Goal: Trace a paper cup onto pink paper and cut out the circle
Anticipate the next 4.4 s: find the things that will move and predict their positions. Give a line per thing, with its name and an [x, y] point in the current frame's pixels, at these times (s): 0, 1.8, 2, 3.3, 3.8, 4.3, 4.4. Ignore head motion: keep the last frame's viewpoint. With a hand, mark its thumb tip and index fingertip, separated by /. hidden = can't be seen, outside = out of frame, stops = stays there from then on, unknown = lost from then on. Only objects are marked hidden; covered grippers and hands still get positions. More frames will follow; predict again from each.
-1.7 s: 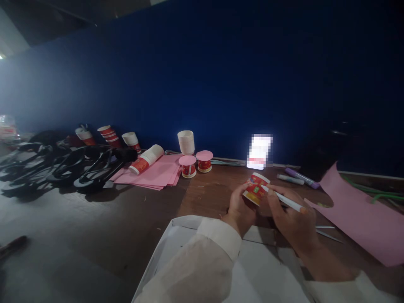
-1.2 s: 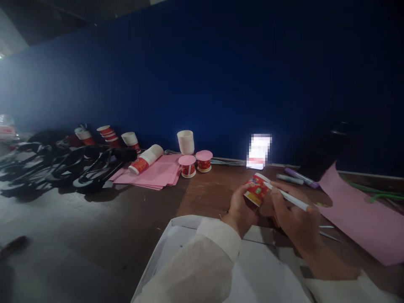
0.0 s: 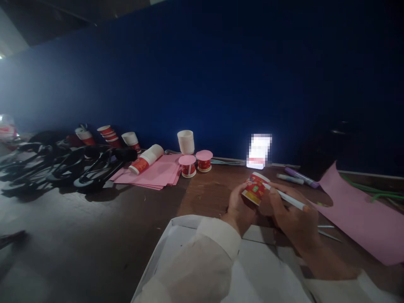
red patterned paper cup: [256, 188] [264, 192] [260, 190] [258, 188] stops
left hand: [250, 183]/[253, 180] [269, 188]/[268, 188] [263, 187]/[263, 185] [260, 185]/[261, 184] stops
right hand: [273, 189]/[268, 186] [279, 180]/[275, 179] unknown

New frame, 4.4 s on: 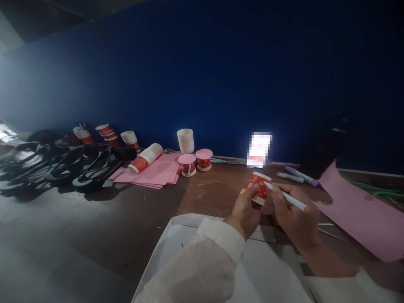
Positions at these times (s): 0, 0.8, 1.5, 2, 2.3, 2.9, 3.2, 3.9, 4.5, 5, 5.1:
white marker with orange end: [288, 197] [285, 199] [283, 200] [293, 199] [293, 197] [291, 196] [291, 196] [292, 197] [291, 197] [296, 199] [301, 197]
left hand: [260, 183]/[261, 184] [258, 183]/[259, 184] [258, 182]/[258, 185] [257, 183]/[260, 183] [258, 184]/[261, 183] [259, 184]/[261, 183] [256, 183]/[258, 182] [254, 182]/[256, 181] stops
right hand: [275, 187]/[273, 186] [272, 189]/[269, 188] [270, 190]/[268, 190] [278, 187]/[274, 186] [279, 186]/[276, 184] [278, 186]/[275, 185] [278, 186]/[275, 185] [278, 186]/[274, 186] [278, 186]/[274, 185] [283, 185]/[277, 182] [288, 183]/[282, 176]

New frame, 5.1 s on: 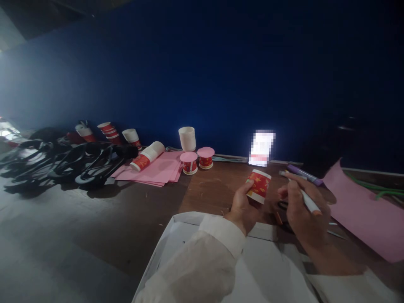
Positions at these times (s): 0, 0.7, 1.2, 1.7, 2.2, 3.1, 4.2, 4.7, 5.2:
red patterned paper cup: [259, 186] [274, 189] [261, 184] stops
white marker with orange end: [304, 196] [303, 191] [298, 194] [294, 194] [293, 194] [291, 196] stops
left hand: [253, 180]/[256, 180] [281, 190]/[278, 187] [267, 185]/[263, 184] [269, 185]/[264, 184] [269, 185]/[265, 183] [268, 184]/[263, 184] [272, 185]/[266, 184] stops
right hand: [291, 181]/[285, 175] [288, 176]/[279, 176] [287, 185]/[280, 176] [281, 185]/[278, 182] [281, 185]/[276, 182] [278, 186]/[274, 186] stops

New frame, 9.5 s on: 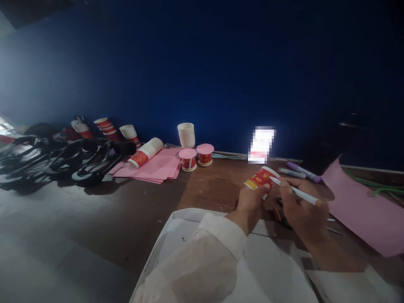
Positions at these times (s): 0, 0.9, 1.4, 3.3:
white marker with orange end: [296, 191] [295, 192] hidden [297, 183]
left hand: [276, 183]/[269, 181] [271, 181]/[267, 180] [267, 179]/[265, 178] [275, 187]/[270, 191]

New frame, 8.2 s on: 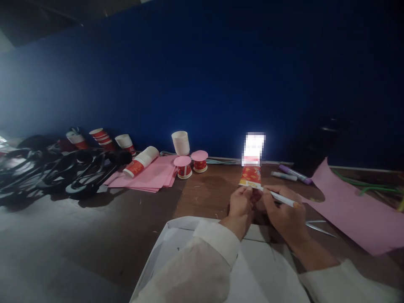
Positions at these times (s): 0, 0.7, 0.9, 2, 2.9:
red patterned paper cup: [251, 176] [252, 176] [252, 175] [251, 174] [271, 181]
white marker with orange end: [278, 197] [279, 197] [280, 197] [281, 197] [291, 190]
left hand: [257, 183]/[254, 191] [255, 184]/[253, 188] [253, 183]/[253, 187] [249, 183]/[250, 187] [262, 190]/[265, 192]
right hand: [265, 190]/[264, 190] [265, 189]/[264, 190] [267, 189]/[265, 189] [266, 189]/[265, 190] [274, 178]/[275, 178]

